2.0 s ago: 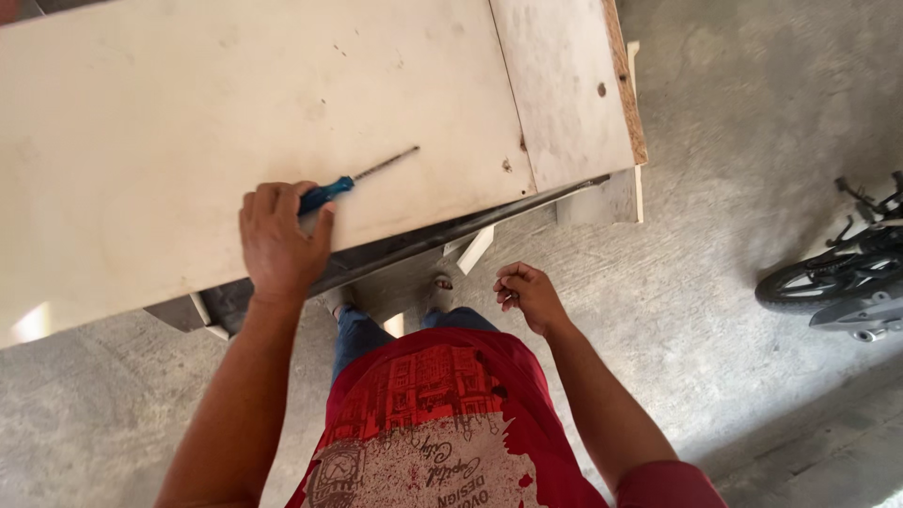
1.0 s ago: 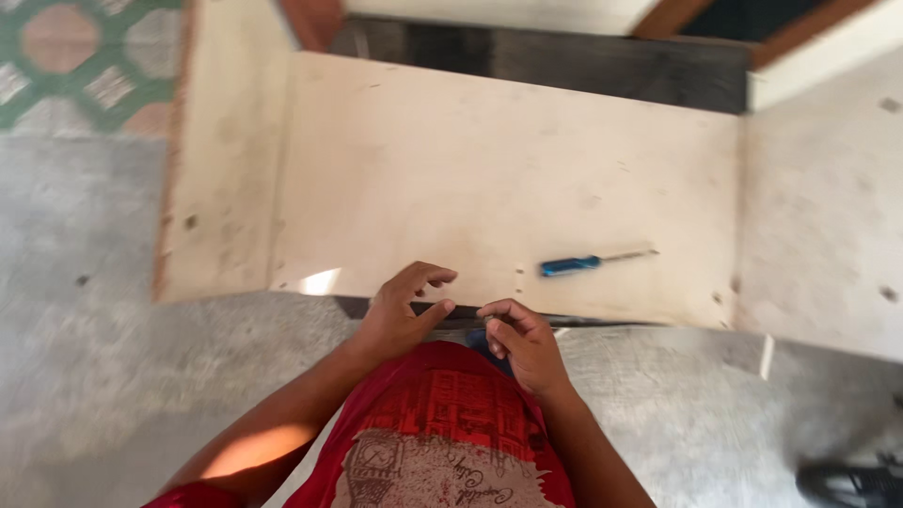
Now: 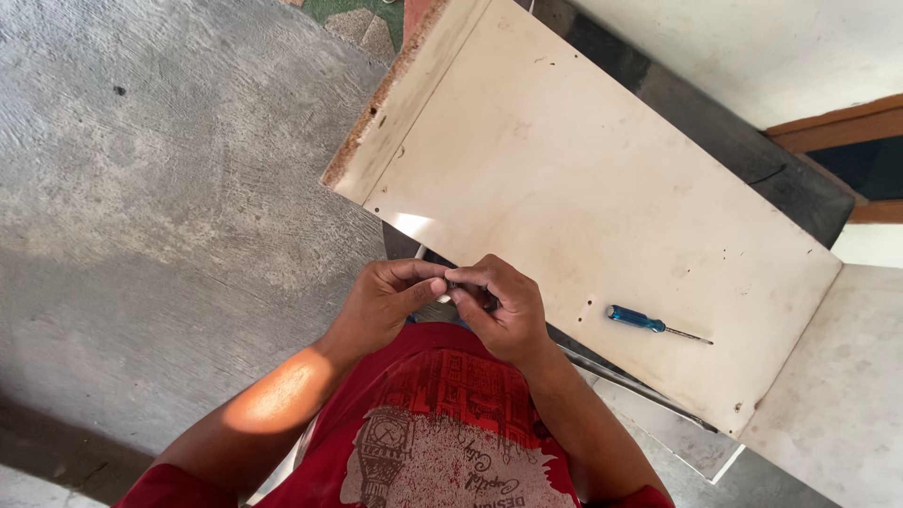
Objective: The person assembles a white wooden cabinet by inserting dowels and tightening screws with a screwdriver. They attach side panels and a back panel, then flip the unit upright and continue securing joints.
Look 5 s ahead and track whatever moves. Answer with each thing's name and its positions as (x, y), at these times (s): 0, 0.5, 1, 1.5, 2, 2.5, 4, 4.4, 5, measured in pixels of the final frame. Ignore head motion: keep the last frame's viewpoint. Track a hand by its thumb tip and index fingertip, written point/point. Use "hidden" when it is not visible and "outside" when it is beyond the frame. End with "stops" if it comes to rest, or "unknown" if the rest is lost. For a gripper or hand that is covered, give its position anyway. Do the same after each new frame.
small metal cam fastener: (454, 286) (447, 287) (423, 172) (385, 132) (384, 132) (385, 121) (355, 138) stops
small metal cam fastener: hidden hidden hidden hidden hidden hidden (477, 231) (488, 251) (521, 237)
left hand: (441, 286)/(454, 279) (439, 295)/(453, 287) (377, 209)/(349, 141) (367, 172)/(371, 116) (373, 170)/(372, 113) (373, 163)/(376, 102) (390, 282)/(387, 272) (464, 272)/(465, 241) (465, 226)/(473, 225)
right hand: (458, 293)/(455, 275) (455, 298)/(453, 281) (431, 185)/(437, 172) (390, 143)/(396, 126) (388, 144)/(398, 135) (396, 150)/(393, 122) (477, 233)/(464, 221) (491, 252)/(484, 231) (534, 227)/(500, 219)

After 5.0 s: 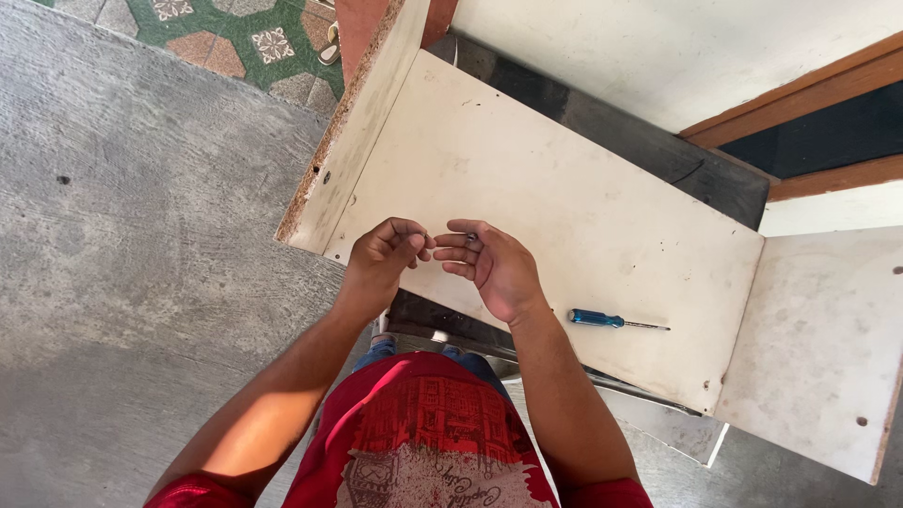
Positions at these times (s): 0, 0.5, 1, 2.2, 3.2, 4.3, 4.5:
small metal cam fastener: (471, 237) (460, 222) (443, 118) outside outside hidden hidden
small metal cam fastener: (423, 243) (412, 201) (423, 180) (425, 181) hidden (705, 292) (795, 340)
left hand: (420, 236)/(426, 234) (407, 202)/(416, 195) (428, 181)/(427, 172) (428, 183)/(424, 178) (436, 181)/(428, 179) (705, 292)/(706, 290) (799, 341)/(795, 337)
right hand: (481, 226)/(449, 225) (471, 223)/(451, 213) (454, 124)/(438, 110) outside outside (728, 362)/(740, 348) (726, 404)/(735, 389)

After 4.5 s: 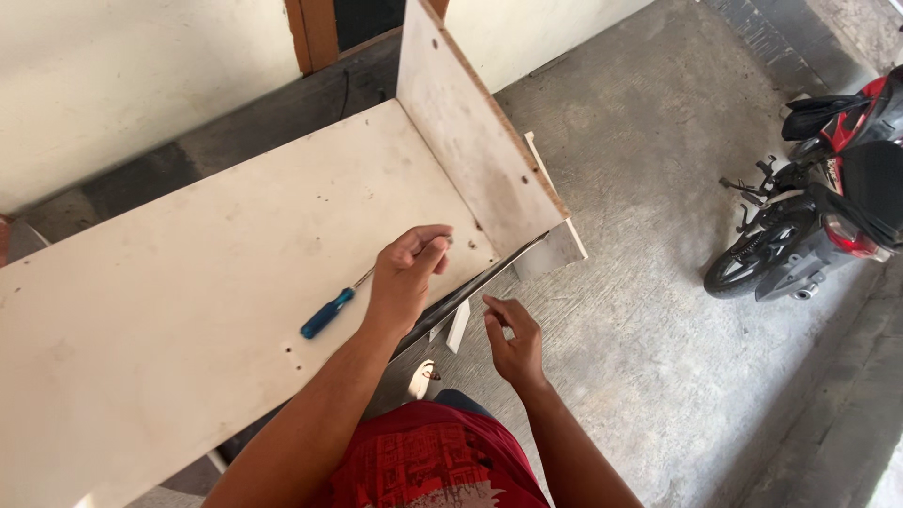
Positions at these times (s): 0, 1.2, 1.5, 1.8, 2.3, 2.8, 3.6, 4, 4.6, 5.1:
wooden panel with white edge: (553, 243) (553, 243) (553, 243) (553, 243) (553, 243) (553, 243) (520, 257) (519, 268) (552, 349) (575, 422)
small metal cam fastener: (449, 238) (528, 186) (518, 166) (494, 142) (486, 223) (486, 223) (486, 223) (486, 223) (486, 223) hidden
left hand: (441, 242)/(450, 234) (506, 195)/(505, 190) (498, 180)/(497, 172) (478, 156)/(476, 149) (476, 149)/(488, 121) (450, 147)/(456, 83) (426, 319)/(401, 285) (431, 330)/(405, 296) (425, 332)/(401, 296) (487, 384)/(476, 369)
right hand: (490, 315)/(486, 297) (523, 377)/(521, 362) (505, 374)/(502, 362) (493, 369)/(492, 358) (478, 370)/(477, 359) (479, 357)/(478, 348) (540, 308)/(553, 294) (541, 298)/(555, 304) (600, 410)/(611, 419) (637, 504)/outside

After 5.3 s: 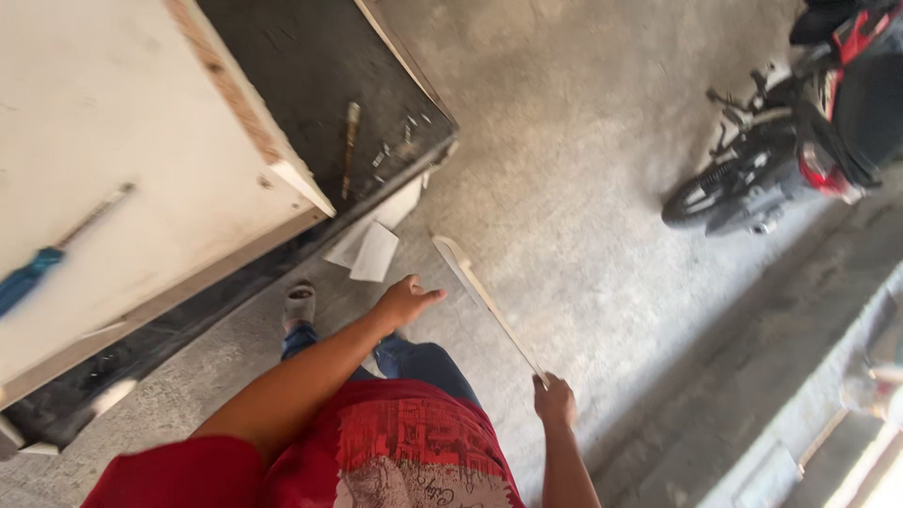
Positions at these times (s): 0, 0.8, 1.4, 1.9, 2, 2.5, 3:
wooden panel with white edge: (487, 308) (507, 272) (607, 227) (682, 87) (735, 63) outside (442, 72)
left hand: (446, 294)/(420, 273) (453, 291)/(451, 281) (427, 266)/(435, 216) (352, 236)/(349, 203) (356, 232)/(352, 214) (362, 259)/(375, 244) (328, 278)/(345, 270)
right hand: (533, 372)/(541, 370) (500, 392)/(508, 371) (654, 240)/(609, 235) (685, 213)/(665, 202) (689, 211)/(669, 198) (656, 225)/(638, 216) (594, 220)/(596, 206)

